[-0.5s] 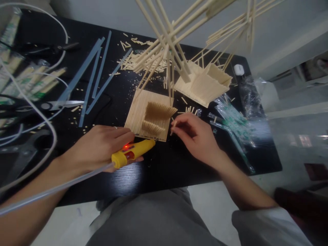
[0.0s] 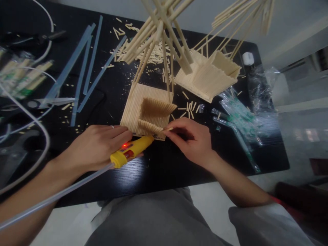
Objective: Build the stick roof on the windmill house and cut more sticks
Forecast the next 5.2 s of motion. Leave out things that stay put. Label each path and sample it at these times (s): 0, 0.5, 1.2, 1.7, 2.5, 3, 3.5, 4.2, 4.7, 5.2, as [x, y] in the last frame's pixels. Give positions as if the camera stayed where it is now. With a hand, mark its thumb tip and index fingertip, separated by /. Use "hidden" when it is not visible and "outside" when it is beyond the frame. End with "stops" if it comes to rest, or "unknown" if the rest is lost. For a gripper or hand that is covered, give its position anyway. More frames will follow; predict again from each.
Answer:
yellow hot glue gun: [132, 150] [134, 150] [108, 148] [109, 125] [111, 146] [122, 151] [127, 154] [128, 153] [129, 151] [131, 149]
left hand: [135, 150]/[124, 149] [136, 150]/[126, 149] [125, 151]/[119, 140] [127, 128]/[115, 127] [130, 152]/[118, 138] [135, 155]/[123, 146] [141, 156]/[125, 147] [142, 154]/[123, 149] [142, 153]/[124, 148] [141, 153]/[125, 146]
right hand: [166, 132]/[166, 131] [166, 134]/[165, 134] [164, 134]/[163, 134] [162, 134]/[161, 134] [163, 133]/[159, 131] [164, 133]/[159, 131] [166, 133]/[160, 132] [168, 134]/[160, 133] [169, 133]/[163, 133] [169, 133]/[163, 133]

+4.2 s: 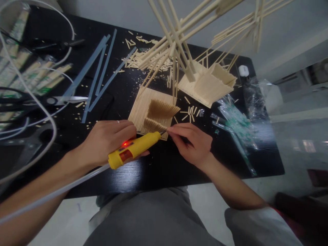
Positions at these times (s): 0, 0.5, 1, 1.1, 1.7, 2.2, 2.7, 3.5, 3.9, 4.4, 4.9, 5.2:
yellow hot glue gun: [134, 149] [135, 148] [136, 146] [136, 146] [136, 144] [115, 135] [119, 127] [117, 104] [123, 108] [117, 110] stops
bundle of plastic-wrapped wooden chopsticks: [33, 85] [33, 85] [33, 85] [33, 85] [33, 85] [33, 85] [33, 85] [33, 85] [33, 85] [33, 85] [27, 93] [26, 94]
left hand: [148, 149]/[131, 145] [147, 149]/[131, 144] [145, 150]/[131, 143] [145, 150]/[130, 143] [146, 148]/[131, 142] [129, 136]/[126, 132] [133, 126]/[129, 122] [115, 113]/[109, 102] [115, 114]/[116, 105] [31, 60]/[36, 62] [33, 71]/[33, 74] [51, 86]/[29, 76]
right hand: [172, 133]/[166, 131] [173, 132]/[168, 131] [173, 132]/[168, 132] [173, 132]/[168, 132] [173, 131]/[168, 131] [170, 132]/[167, 131] [168, 131]/[169, 125] [162, 143]/[164, 128] [169, 137]/[166, 124] [184, 128]/[186, 133] [200, 120]/[202, 125] [200, 121]/[201, 125]

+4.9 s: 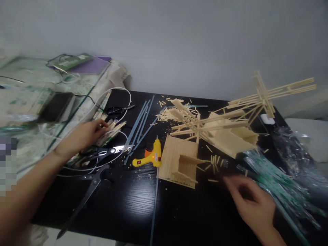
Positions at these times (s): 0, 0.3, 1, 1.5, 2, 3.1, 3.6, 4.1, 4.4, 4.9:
bundle of plastic-wrapped wooden chopsticks: [100, 139] [98, 139] [94, 130] [103, 135] [71, 128] [184, 232] [201, 221] [201, 227] [201, 214] [198, 213]
left hand: [109, 129]/[107, 128] [114, 135]/[104, 129] [106, 128]/[102, 123] [115, 134]/[110, 135] [103, 124]/[94, 128] outside outside/[225, 239] outside/[217, 230] [209, 238]/[217, 226] [203, 230]/[200, 227]
right hand: [226, 177]/[228, 181] [226, 178]/[228, 182] [220, 180]/[222, 184] [219, 181]/[220, 184] [209, 202]/[223, 224] outside outside/[204, 244] outside outside/[196, 241] outside/[203, 242]

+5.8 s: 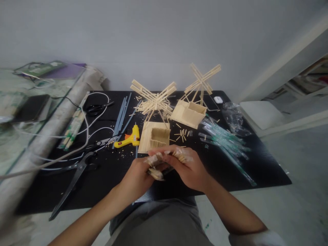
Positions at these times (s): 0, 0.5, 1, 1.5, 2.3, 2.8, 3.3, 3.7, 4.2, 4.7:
bundle of plastic-wrapped wooden chopsticks: [164, 161] [163, 160] [165, 165] [167, 164] [170, 169] [166, 175] [167, 165] [170, 170] [169, 162] [168, 164]
left hand: [161, 166]/[166, 163] [162, 167]/[168, 166] [164, 170]/[170, 171] [169, 169]/[172, 170] [170, 172]/[178, 173] [170, 175]/[174, 176] [171, 168]/[172, 172] [168, 171]/[171, 175] [173, 169]/[173, 170] [174, 170]/[178, 162]
right hand: [161, 155]/[150, 151] [159, 160]/[143, 153] [158, 170]/[139, 160] [162, 166]/[145, 156] [167, 170]/[151, 168] [162, 175]/[147, 166] [169, 161]/[160, 148] [171, 164]/[160, 161] [167, 166]/[162, 149] [157, 166]/[159, 164]

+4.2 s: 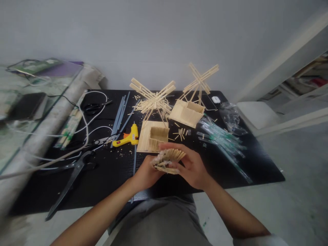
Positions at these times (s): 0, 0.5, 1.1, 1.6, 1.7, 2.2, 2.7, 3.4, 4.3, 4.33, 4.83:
left hand: [171, 167]/[172, 168] [172, 168]/[176, 160] [176, 172]/[176, 162] [175, 174]/[177, 162] unknown
right hand: [166, 164]/[161, 147] [156, 163]/[158, 161] [161, 162]/[156, 161] [154, 170]/[153, 165] [153, 172]/[153, 168] [154, 173]/[152, 163] [154, 177]/[153, 162] [154, 171]/[156, 160] [157, 177]/[158, 165] [157, 179]/[158, 164] [155, 176]/[159, 169]

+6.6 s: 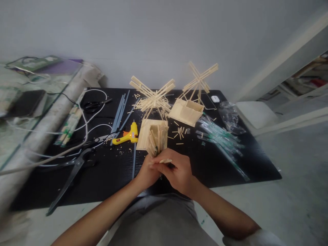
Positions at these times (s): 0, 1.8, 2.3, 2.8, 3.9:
bundle of plastic-wrapped wooden chopsticks: [158, 147] [158, 147] [164, 145] [163, 148] [168, 151]
right hand: [153, 167]/[152, 165] [156, 161]/[172, 141] [161, 147]/[155, 147] [164, 152]/[154, 135] [157, 152]/[158, 147]

